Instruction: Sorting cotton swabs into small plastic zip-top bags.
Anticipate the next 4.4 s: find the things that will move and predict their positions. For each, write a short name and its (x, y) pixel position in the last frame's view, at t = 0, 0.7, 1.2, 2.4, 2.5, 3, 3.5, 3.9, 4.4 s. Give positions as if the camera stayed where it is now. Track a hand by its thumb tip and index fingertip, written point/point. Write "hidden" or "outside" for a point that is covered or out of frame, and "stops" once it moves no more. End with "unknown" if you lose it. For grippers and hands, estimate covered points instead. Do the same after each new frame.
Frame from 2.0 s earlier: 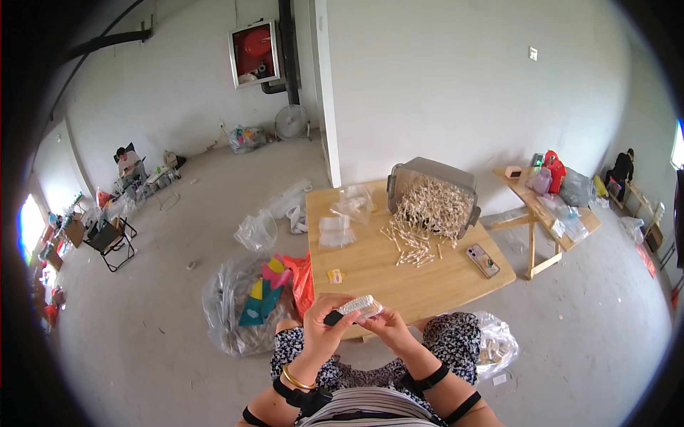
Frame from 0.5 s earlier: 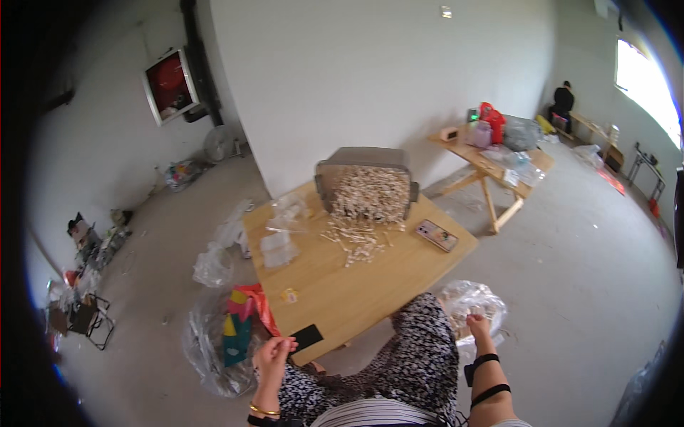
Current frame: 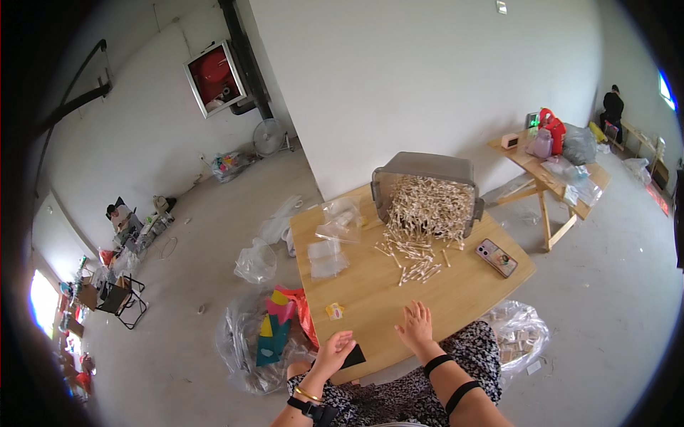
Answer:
black rectangular card: (351, 357) (329, 362) stops
small empty clear zip bag: hidden (322, 273) (316, 277) (347, 347) (349, 348) (361, 376) (350, 381) (315, 379) (317, 368)
left hand: (352, 340)/(351, 334) (353, 272)/(342, 262) (323, 284)/(320, 280) (362, 359)/(360, 359) (364, 361)/(363, 361) (371, 382)/(355, 346) (365, 393)/(349, 369) (329, 384)/(315, 367) (325, 378)/(314, 359)
right hand: (398, 326)/(406, 308) (389, 334)/(397, 314) (390, 332)/(397, 312) (360, 359)/(367, 357) (363, 358)/(368, 358) (368, 363)/(368, 367) (361, 375)/(362, 377) (367, 373)/(366, 377) (376, 372)/(376, 377)

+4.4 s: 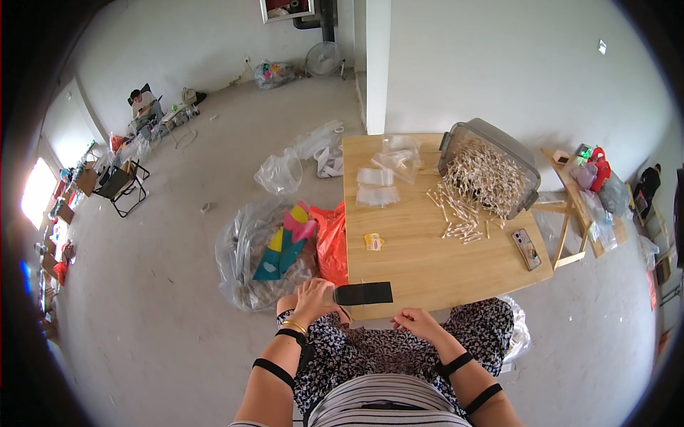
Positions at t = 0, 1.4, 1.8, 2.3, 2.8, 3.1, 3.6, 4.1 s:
bunch of cotton swabs: (463, 231) (463, 231) (455, 234) (458, 240) (422, 252) (413, 257) (419, 258) (419, 264)
left hand: (336, 309)/(332, 285) (405, 292)/(402, 271) (403, 294)/(402, 274) (404, 294)/(402, 273) (406, 294)/(403, 271) (409, 293)/(399, 261) (420, 274)/(412, 245) (414, 278)/(414, 256)
right hand: (395, 316)/(391, 321) (461, 254)/(457, 236) (461, 245)/(453, 228) (467, 249)/(464, 239) (435, 267)/(433, 261) (429, 271)/(429, 262) (425, 263)/(431, 255) (422, 269)/(422, 263)

